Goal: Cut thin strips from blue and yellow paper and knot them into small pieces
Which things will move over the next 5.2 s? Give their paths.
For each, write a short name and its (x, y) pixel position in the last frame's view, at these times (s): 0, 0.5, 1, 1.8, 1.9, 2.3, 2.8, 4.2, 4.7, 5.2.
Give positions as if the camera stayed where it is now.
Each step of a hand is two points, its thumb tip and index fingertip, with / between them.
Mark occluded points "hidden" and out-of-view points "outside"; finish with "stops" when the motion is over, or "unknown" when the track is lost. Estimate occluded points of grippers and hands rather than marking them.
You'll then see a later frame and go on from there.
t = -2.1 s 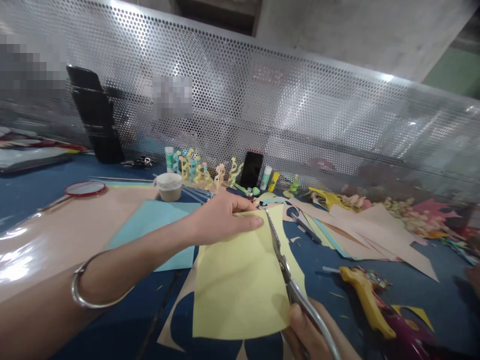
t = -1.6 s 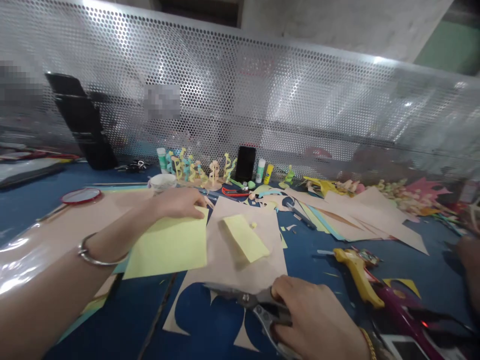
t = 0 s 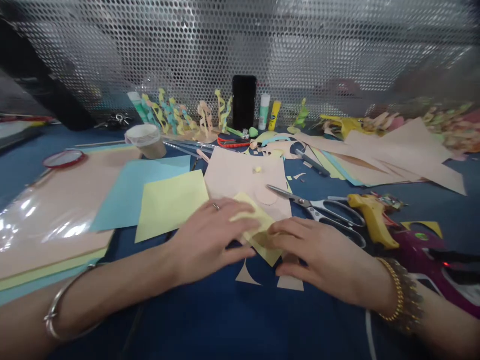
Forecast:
left hand: (252, 247)/(257, 222) (254, 254)/(257, 246) (255, 253)/(259, 246) (258, 251)/(259, 252) (261, 255)/(260, 256) (262, 257)/(263, 258) (262, 253)/(262, 256) (265, 258)/(266, 263) stops
right hand: (277, 266)/(268, 250) (271, 265)/(268, 247) (270, 262)/(270, 248) (274, 258)/(275, 261) (273, 258)/(274, 261) (272, 252)/(273, 254) (276, 255)/(274, 257) (275, 261)/(274, 265) stops

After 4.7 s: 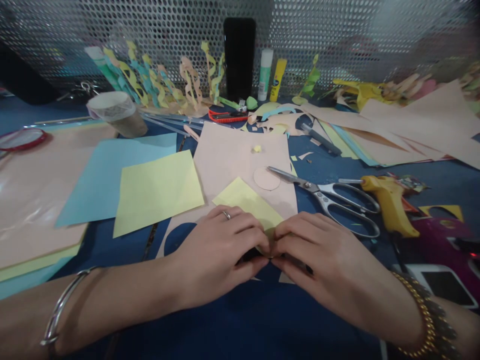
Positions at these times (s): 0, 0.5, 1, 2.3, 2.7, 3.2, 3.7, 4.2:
right hand: (278, 255)/(275, 258) (281, 256)/(275, 258) (294, 246)/(282, 246) (279, 255)/(275, 262) (281, 256)/(277, 263) (282, 258)/(275, 265) (283, 258)/(278, 266) (282, 256)/(279, 263)

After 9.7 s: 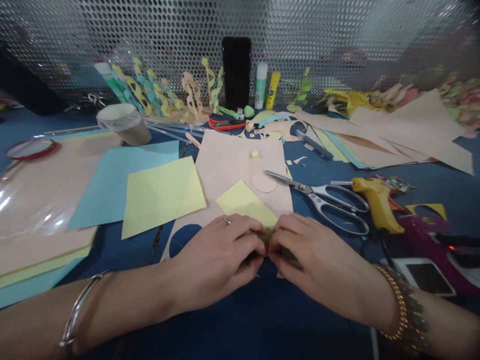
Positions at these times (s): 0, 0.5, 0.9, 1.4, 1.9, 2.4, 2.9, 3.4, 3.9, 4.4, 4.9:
left hand: (259, 256)/(264, 257) (262, 256)/(261, 258) (260, 252)/(264, 256) (262, 256)/(263, 252) (255, 261)/(255, 262) (258, 262)/(260, 264) (261, 254)/(262, 254) (261, 252)/(258, 255) (262, 256)/(259, 254) (260, 253)/(260, 254) (263, 254)/(262, 250)

